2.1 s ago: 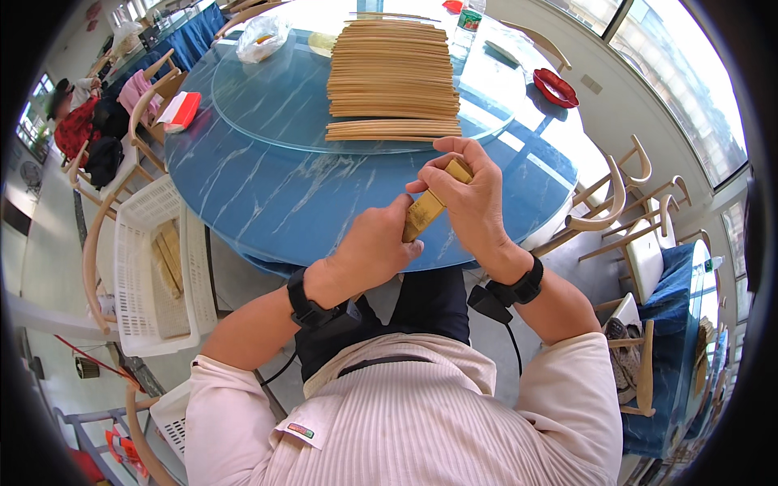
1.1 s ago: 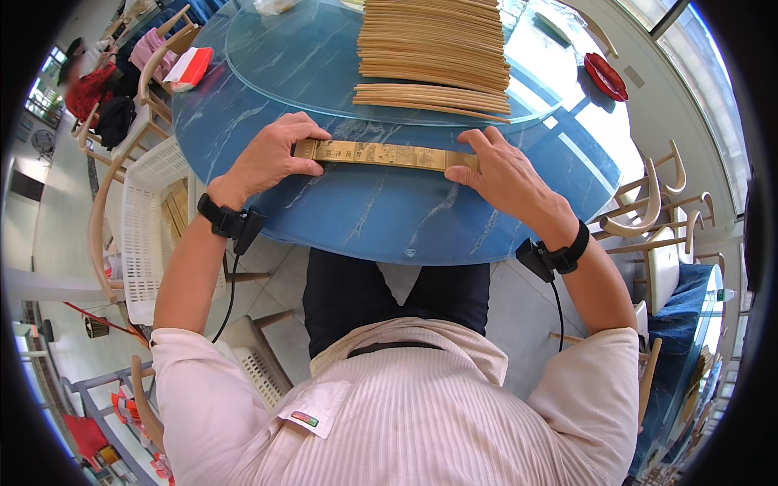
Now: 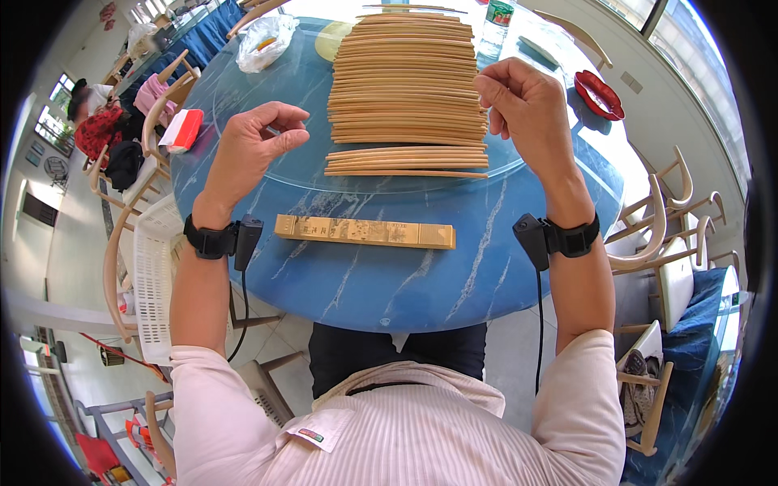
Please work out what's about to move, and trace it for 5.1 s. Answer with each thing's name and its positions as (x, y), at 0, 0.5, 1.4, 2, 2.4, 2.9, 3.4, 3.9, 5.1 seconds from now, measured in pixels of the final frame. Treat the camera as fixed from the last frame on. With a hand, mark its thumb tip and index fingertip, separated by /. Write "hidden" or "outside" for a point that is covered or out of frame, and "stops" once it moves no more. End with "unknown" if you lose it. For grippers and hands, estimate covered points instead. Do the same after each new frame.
pair of wooden chopsticks: (407, 173) (407, 173) (398, 171) (404, 179) (403, 165) (406, 151) (419, 150) (453, 118) (433, 140)
left hand: (306, 135)/(304, 123) (323, 166)/(319, 163) (327, 179)/(320, 173) (326, 184)/(322, 173) (334, 168)/(327, 150) (332, 150)/(327, 128) (345, 149)/(339, 136) (418, 254)/(421, 218) (351, 149)/(366, 151)
right hand: (477, 79)/(477, 84) (451, 155)/(452, 151) (417, 178)/(416, 166) (408, 175)/(405, 168) (412, 163)/(416, 162) (417, 151)/(431, 164) (407, 157)/(423, 146) (444, 111)/(453, 121) (412, 151)/(429, 149)

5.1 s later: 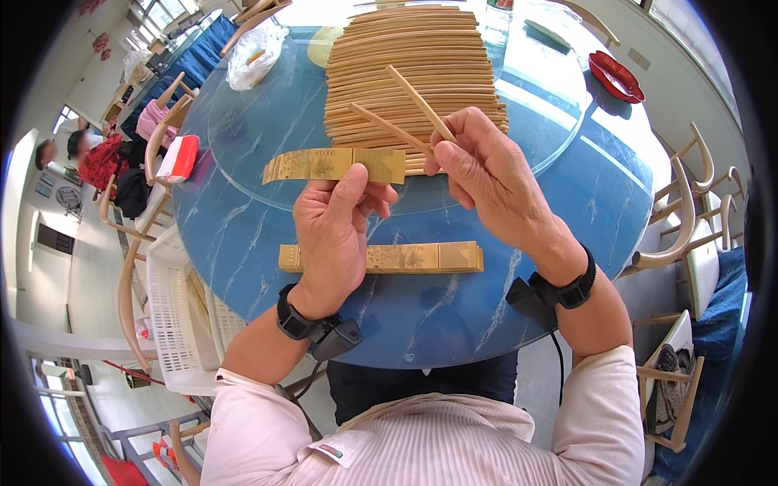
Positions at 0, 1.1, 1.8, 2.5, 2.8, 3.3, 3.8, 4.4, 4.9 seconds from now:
gold paper chopstick sleeve: (331, 164) (268, 162) (287, 160) (265, 144) (291, 146) (295, 145) (320, 144) (279, 167) (298, 182)
gold paper chopstick sleeve: hidden hidden hidden hidden (265, 157) (294, 172) (305, 207) stops
pair of wooden chopsticks: (447, 148) (447, 167) (449, 173) (426, 195) (432, 217) (431, 199) (437, 179) (394, 224) (389, 230)
left hand: (351, 168)/(370, 169) (306, 164)/(308, 146) (337, 172)/(334, 150) (305, 165)/(306, 157) (331, 173)/(337, 161) (384, 187)/(388, 183) (377, 181)/(377, 195) (306, 153)/(331, 144) (260, 138)/(284, 141)
right hand: (424, 165)/(444, 160) (432, 165)/(435, 172) (426, 162)/(427, 173) (418, 192)/(420, 219) (415, 199)/(418, 240) (411, 195)/(416, 209) (429, 182)/(441, 189) (386, 226)/(396, 237) (380, 235)/(390, 242)

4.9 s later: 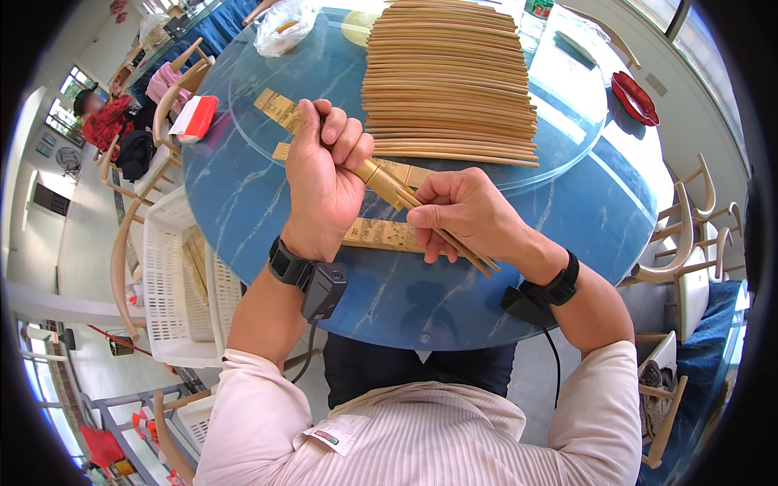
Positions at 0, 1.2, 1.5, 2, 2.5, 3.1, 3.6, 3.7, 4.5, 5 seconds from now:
gold paper chopstick sleeve: (338, 148) (307, 139) (319, 142) (335, 126) (353, 102) (293, 101) stops
gold paper chopstick sleeve: (371, 166) (371, 166) (371, 166) (371, 166) (371, 166) (371, 166) (367, 167) (364, 166) (436, 165) (482, 166)
pair of wooden chopsticks: (419, 209) (372, 165) (372, 167) (342, 135) (354, 106) hidden hidden hidden hidden hidden
pair of wooden chopsticks: hidden hidden hidden hidden hidden (435, 155) (445, 158) (446, 159) (459, 188) (492, 135)
left hand: (300, 100)/(326, 107) (265, 102)/(286, 107) (281, 101)/(305, 110) (356, 107)/(376, 112) (404, 131)/(394, 121) (322, 137)/(315, 127) (341, 169)/(331, 161) (339, 167)/(330, 160) (342, 161)/(339, 155) (358, 170)/(354, 164)
right hand: (411, 212)/(417, 221) (429, 188)/(413, 175) (420, 192)/(417, 190) (426, 187)/(416, 182) (450, 158)/(452, 170) (482, 135)/(482, 139) (470, 165)/(472, 156) (472, 165)/(473, 158) (468, 183)/(468, 181) (460, 168)/(465, 172)

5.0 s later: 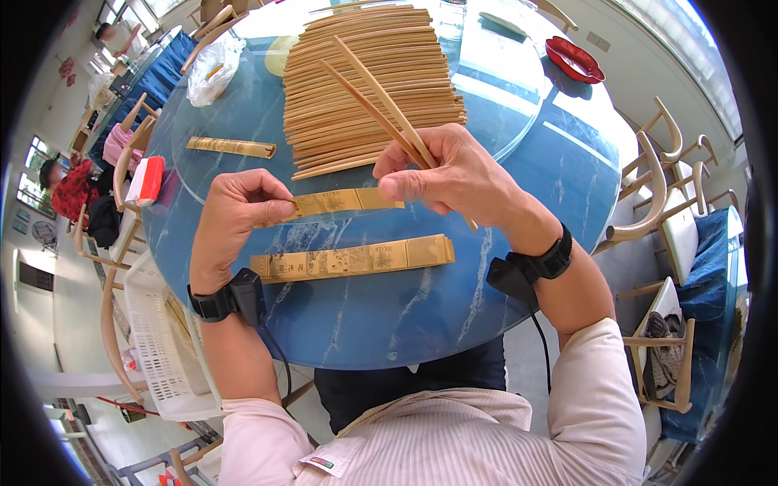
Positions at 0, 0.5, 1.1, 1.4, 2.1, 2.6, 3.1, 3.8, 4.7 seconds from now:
gold paper chopstick sleeve: (328, 202) (333, 148) (202, 179) (189, 182) (216, 169) (214, 160) (227, 151) (228, 174) (243, 179)
pair of wooden chopsticks: (407, 140) (414, 136) (402, 162) (401, 163) (399, 170) (378, 182) (377, 200) (340, 214) (300, 206)
left hand: (289, 206)/(285, 201) (369, 186)/(378, 190) (250, 183)/(249, 158) (248, 184)/(244, 158) (266, 174)/(266, 163) (246, 168)/(253, 159) (267, 171)/(278, 165) (217, 154)/(244, 147) (212, 158)/(233, 162)
right hand: (381, 183)/(391, 184) (380, 152)/(389, 167) (388, 186)/(392, 168) (389, 181)/(402, 169) (388, 173)/(393, 181) (376, 195)/(385, 200) (383, 200)/(391, 239) (367, 225)/(380, 245) (367, 228)/(338, 200)

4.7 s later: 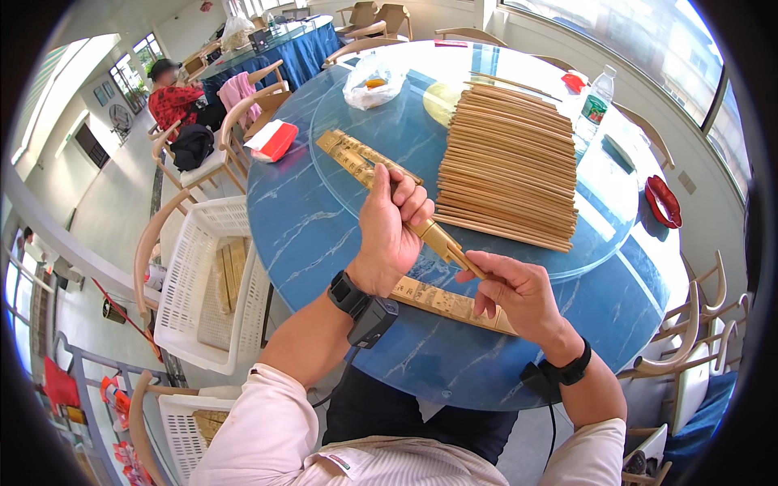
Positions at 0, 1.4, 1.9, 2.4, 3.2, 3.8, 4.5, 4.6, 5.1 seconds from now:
gold paper chopstick sleeve: (389, 194) (388, 149) stops
gold paper chopstick sleeve: hidden hidden hidden hidden hidden hidden (479, 280) (486, 262) (462, 222)
pair of wooden chopsticks: hidden (494, 230) (494, 230) (500, 241) (506, 245) (549, 206) (526, 260) (539, 246) (533, 232)
left hand: (376, 163)/(397, 178) (422, 183)/(407, 176) (425, 205)/(423, 199) (429, 232)/(428, 224) (451, 222)/(448, 219) (474, 322)/(484, 289) (477, 297)/(487, 263) (491, 281)/(491, 252) (477, 237)/(486, 236)
right hand: (480, 284)/(466, 253) (507, 250)/(507, 244) (519, 250)/(522, 238) (517, 252)/(521, 242) (496, 252)/(503, 241) (548, 214)/(552, 226) (507, 279)/(518, 269) (515, 261)/(523, 251) (525, 241)/(526, 236)

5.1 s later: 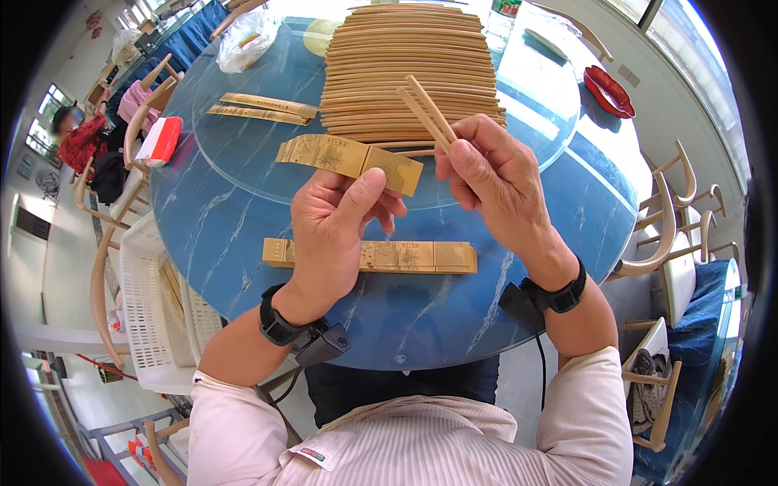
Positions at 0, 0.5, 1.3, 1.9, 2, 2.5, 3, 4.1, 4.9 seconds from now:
gold paper chopstick sleeve: (348, 158) (279, 147) (304, 146) (309, 131) (309, 128) (278, 123) (255, 121) (294, 131) (266, 107)
pair of wooden chopsticks: (452, 146) (454, 168) (438, 184) (433, 193) (429, 187) (418, 194) (397, 187) (378, 183) (283, 110)
left hand: (370, 172)/(386, 167) (326, 161)/(333, 133) (360, 169)/(360, 150) (377, 172)/(381, 161) (391, 177)/(392, 169) (307, 132)/(320, 120) (311, 135)/(314, 123) (324, 143)/(336, 128) (330, 127)/(350, 117)
right hand: (438, 160)/(441, 153) (432, 176)/(443, 166) (422, 185)/(423, 186) (420, 176)/(416, 206) (418, 175)/(411, 194) (407, 195)/(402, 183) (404, 202)/(415, 219) (403, 214)/(406, 196) (425, 169)/(427, 171)

